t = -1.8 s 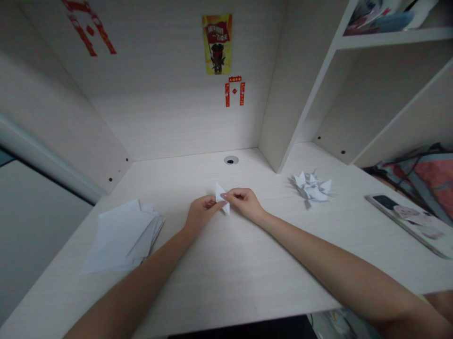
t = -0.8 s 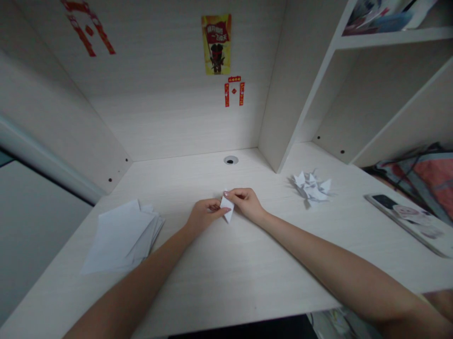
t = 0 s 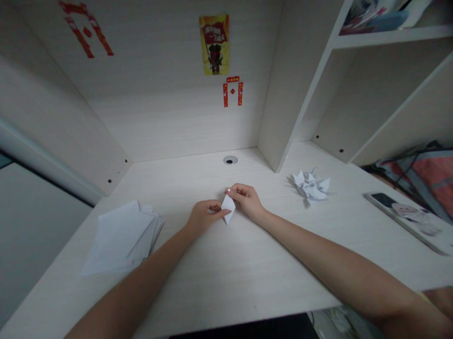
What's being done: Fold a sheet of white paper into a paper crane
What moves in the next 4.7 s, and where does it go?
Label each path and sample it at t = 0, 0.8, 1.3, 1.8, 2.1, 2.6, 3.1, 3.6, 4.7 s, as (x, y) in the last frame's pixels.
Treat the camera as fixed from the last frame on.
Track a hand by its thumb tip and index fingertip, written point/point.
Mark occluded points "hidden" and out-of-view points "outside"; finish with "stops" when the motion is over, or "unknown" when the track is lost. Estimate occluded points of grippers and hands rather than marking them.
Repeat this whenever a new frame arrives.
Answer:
white folded paper crane: (228, 206) (221, 198) (222, 194) (216, 195) stops
left hand: (230, 211)/(225, 216) (220, 198)/(218, 197) (215, 195)/(220, 203) (216, 194)/(217, 202) (215, 194)/(217, 202) (215, 194)/(214, 204) (217, 196)/(218, 201) (215, 198)/(217, 189) (220, 200)/(216, 185)
right hand: (227, 191)/(229, 197) (222, 198)/(218, 192) (224, 195)/(223, 191) (223, 199)/(217, 190) (223, 201)/(216, 195) (224, 200)/(223, 197) (223, 204)/(218, 198) (226, 197)/(221, 193) (227, 199)/(221, 198)

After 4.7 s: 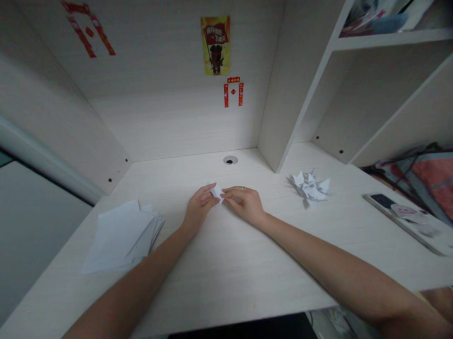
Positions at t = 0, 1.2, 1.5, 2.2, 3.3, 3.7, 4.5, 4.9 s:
left hand: (220, 200)/(216, 185) (222, 202)/(216, 187) (226, 207)/(216, 183) (226, 208)/(220, 186) (218, 202)/(213, 183) (216, 201)/(214, 184) (219, 203)/(219, 189) (222, 206)/(220, 189)
right hand: (226, 198)/(221, 198) (229, 194)/(225, 191) (228, 200)/(222, 185) (229, 200)/(221, 193) (230, 198)/(220, 183) stops

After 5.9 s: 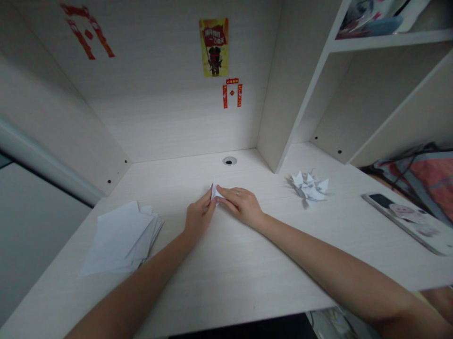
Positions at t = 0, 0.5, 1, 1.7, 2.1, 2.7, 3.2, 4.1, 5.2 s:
left hand: (217, 201)/(216, 187) (215, 199)/(214, 186) (215, 198)/(213, 186) (216, 200)/(208, 182) (213, 199)/(211, 184) (212, 200)/(214, 187) (217, 201)/(216, 188) (213, 199)/(214, 186) (223, 206)/(217, 188)

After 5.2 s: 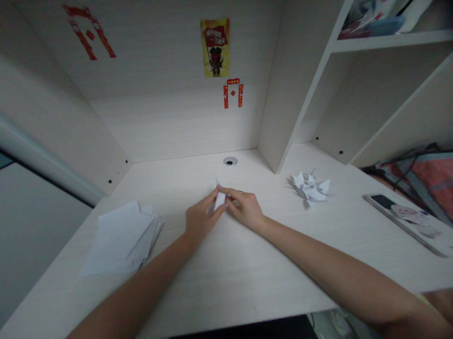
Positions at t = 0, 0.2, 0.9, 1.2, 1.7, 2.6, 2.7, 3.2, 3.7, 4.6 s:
left hand: (224, 207)/(218, 189) (223, 207)/(217, 191) (221, 207)/(222, 191) (220, 206)/(221, 191) (218, 204)/(220, 192) (216, 201)/(218, 192) (217, 202)/(219, 191) (215, 203)/(220, 192) (222, 206)/(223, 194) (218, 204)/(221, 196)

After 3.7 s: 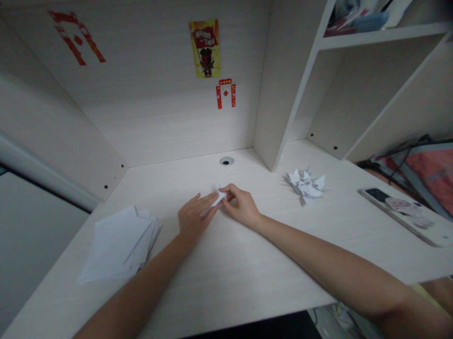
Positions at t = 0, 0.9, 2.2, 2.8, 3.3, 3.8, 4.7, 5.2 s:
left hand: (218, 207)/(219, 195) (214, 205)/(217, 197) (219, 208)/(218, 193) (213, 203)/(215, 192) (212, 198)/(212, 192) (212, 199)/(212, 193) stops

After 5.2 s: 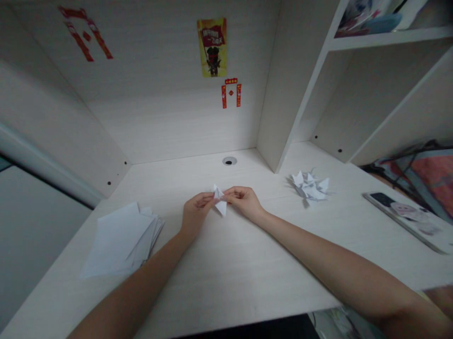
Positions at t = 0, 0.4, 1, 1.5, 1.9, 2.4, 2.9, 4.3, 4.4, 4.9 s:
white folded paper crane: (220, 202) (221, 204) (221, 204) (220, 205) (221, 210) (219, 216) (220, 213) stops
left hand: (219, 200)/(217, 196) (217, 198)/(218, 194) (218, 198)/(219, 203) (216, 198)/(218, 200) (216, 198)/(217, 202) (205, 190)/(211, 194) (218, 199)/(220, 201) unknown
right hand: (222, 198)/(222, 196) (221, 202)/(221, 196) (221, 201)/(219, 197) (219, 204)/(220, 207) (218, 208)/(221, 211) (217, 216)/(223, 218) (217, 210)/(223, 213) stops

